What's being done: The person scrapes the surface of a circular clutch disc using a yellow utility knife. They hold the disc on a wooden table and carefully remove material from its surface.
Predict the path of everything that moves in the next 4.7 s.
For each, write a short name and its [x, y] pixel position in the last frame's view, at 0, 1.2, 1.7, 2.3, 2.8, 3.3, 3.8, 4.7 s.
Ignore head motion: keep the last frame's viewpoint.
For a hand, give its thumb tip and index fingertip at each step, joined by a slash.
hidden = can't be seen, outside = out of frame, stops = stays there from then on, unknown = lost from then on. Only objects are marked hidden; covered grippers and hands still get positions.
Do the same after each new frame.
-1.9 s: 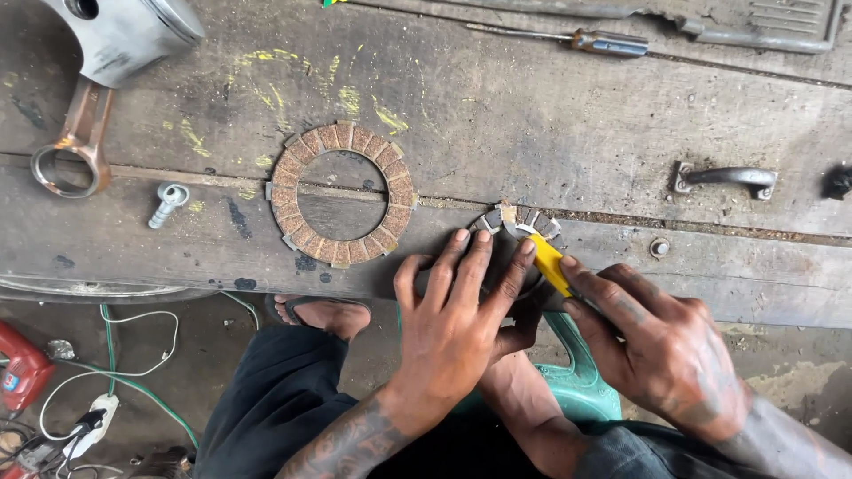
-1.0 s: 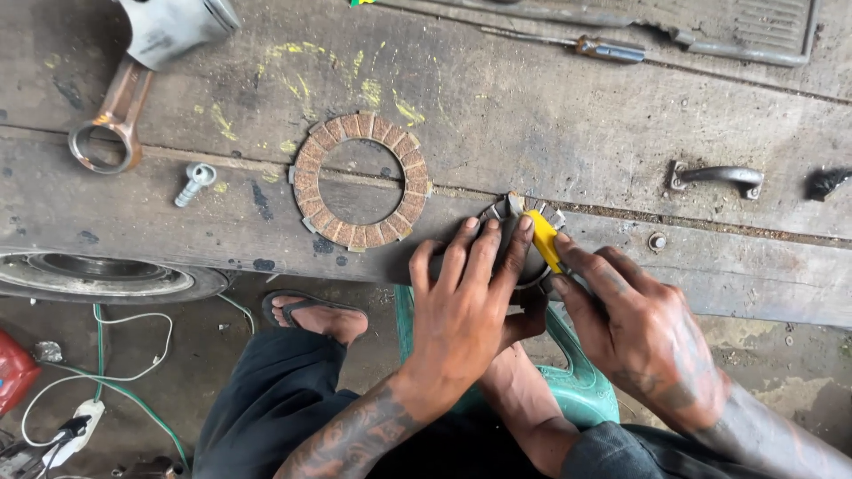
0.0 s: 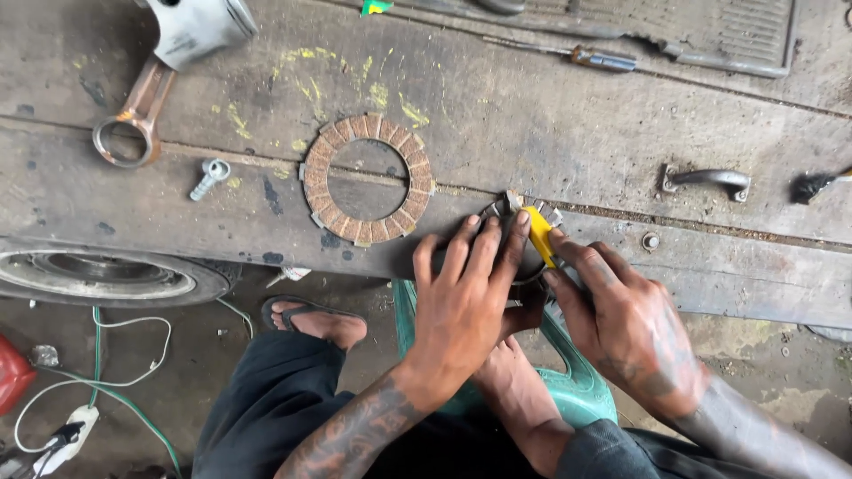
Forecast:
yellow utility knife: [543, 241] [545, 261] [545, 260] [540, 259] [538, 259] [531, 252] [535, 258] [541, 253]
left hand: [494, 265]/[524, 214] [523, 299]/[517, 232] [519, 299]/[521, 232] [521, 301]/[515, 233] [527, 295]/[513, 232] [530, 294]/[507, 224] [527, 297]/[511, 229] [530, 296]/[519, 226]
right hand: [554, 280]/[555, 235] [559, 307]/[561, 256] [558, 305]/[556, 251] [555, 303]/[552, 249] [550, 302]/[548, 246] [542, 297]/[542, 245] [545, 306]/[545, 253] [551, 300]/[552, 249]

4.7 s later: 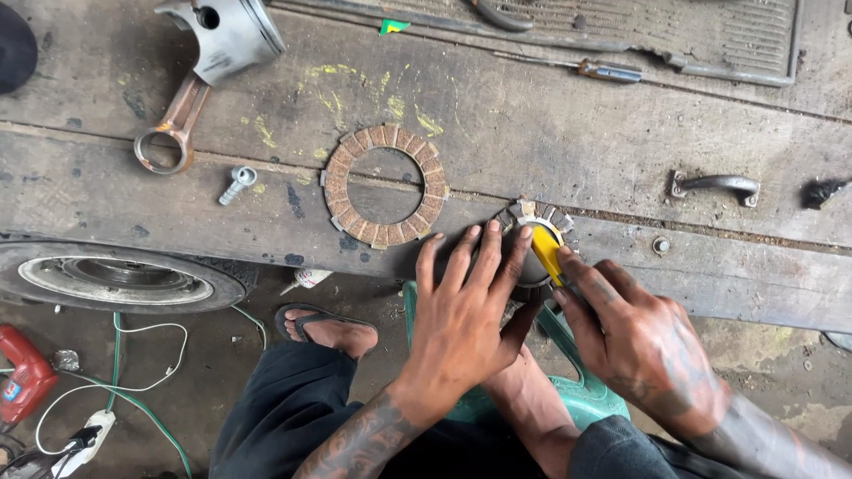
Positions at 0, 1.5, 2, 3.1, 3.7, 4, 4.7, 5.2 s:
yellow utility knife: [550, 258] [544, 249] [573, 260] [564, 251] [566, 248] [562, 251] stops
right hand: [560, 304]/[560, 254] [552, 294]/[556, 245] [600, 294]/[587, 252] [594, 291]/[581, 242] [596, 287]/[583, 238] [594, 288]/[578, 242] [587, 289]/[578, 240] [580, 290]/[573, 242]

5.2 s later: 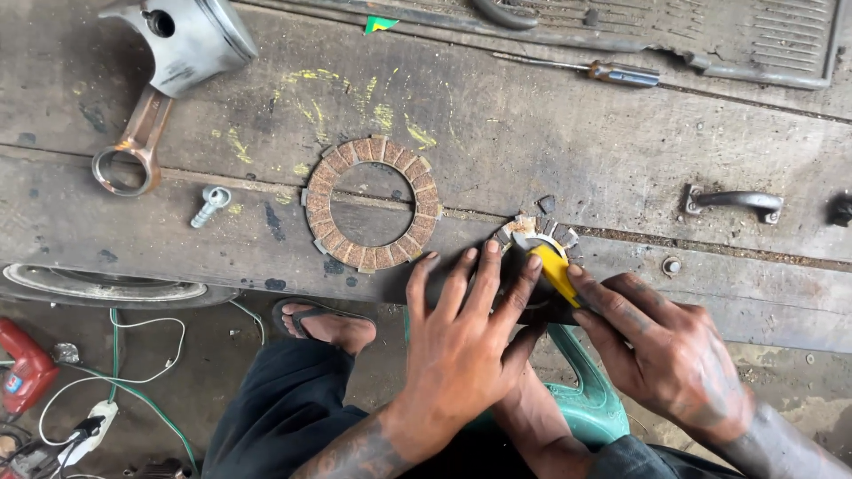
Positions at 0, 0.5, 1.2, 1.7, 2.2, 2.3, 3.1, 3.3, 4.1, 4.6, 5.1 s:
right hand: [581, 318]/[575, 268] [579, 314]/[573, 262] [581, 303]/[578, 257] [588, 313]/[584, 264] [588, 302]/[589, 257] [587, 310]/[585, 265] [583, 310]/[579, 267] [582, 310]/[575, 266] [573, 312]/[572, 265] stops

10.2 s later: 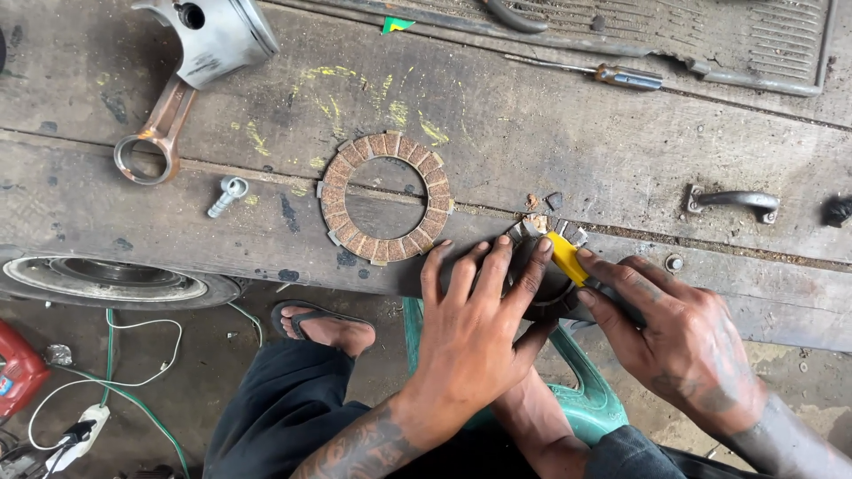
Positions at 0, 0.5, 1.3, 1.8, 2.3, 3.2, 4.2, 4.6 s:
yellow utility knife: [570, 261] [570, 263] [567, 269] [559, 260] [667, 237] [690, 244] [698, 236] [627, 237]
small dark clutch disc: [541, 267] [538, 265] [540, 264] [538, 264] [554, 265] [578, 276] [569, 276] [551, 279]
left hand: [551, 323]/[547, 245] [554, 319]/[548, 244] [551, 321]/[543, 244] [550, 323]/[537, 243] [580, 318]/[531, 223] [626, 270]/[539, 201] [534, 267]/[516, 232] [556, 337]/[535, 307]
right hand: [589, 301]/[581, 252] [590, 303]/[583, 252] [586, 309]/[578, 259] [575, 302]/[574, 253] [700, 239]/[680, 233] [731, 250]/[693, 235] [733, 263]/[700, 224] [647, 278]/[647, 235]

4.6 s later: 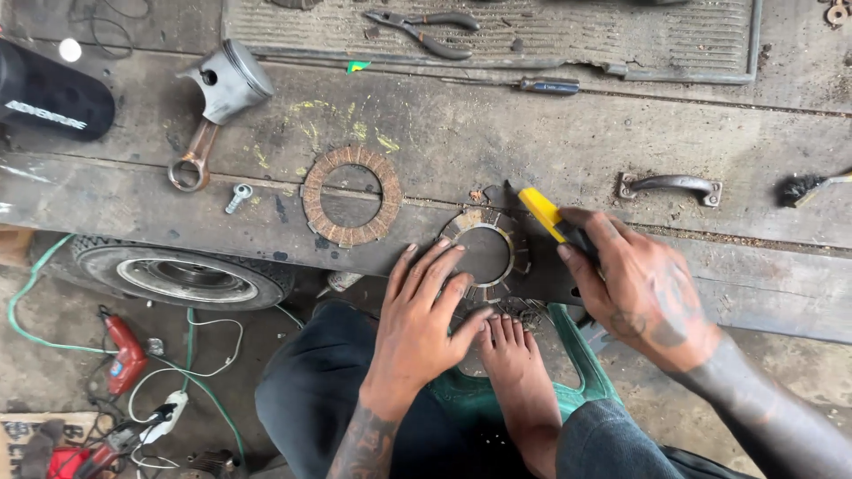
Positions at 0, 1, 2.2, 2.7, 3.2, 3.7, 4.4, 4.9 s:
yellow utility knife: [549, 218] [513, 248] [510, 265] [512, 266] [512, 267] [510, 268] [508, 262] [506, 261]
small dark clutch disc: [482, 255] [466, 262] [480, 261] [478, 258] stops
left hand: [487, 306]/[468, 280] [479, 310]/[454, 247] [503, 317]/[485, 257] [505, 312]/[487, 253] [497, 297]/[483, 247] stops
right hand: [566, 253]/[568, 216] [544, 283]/[533, 243] [533, 296]/[524, 258] [541, 308]/[525, 258] [538, 311]/[523, 260] [537, 311]/[524, 258] [531, 303]/[517, 248] [529, 303]/[515, 249]

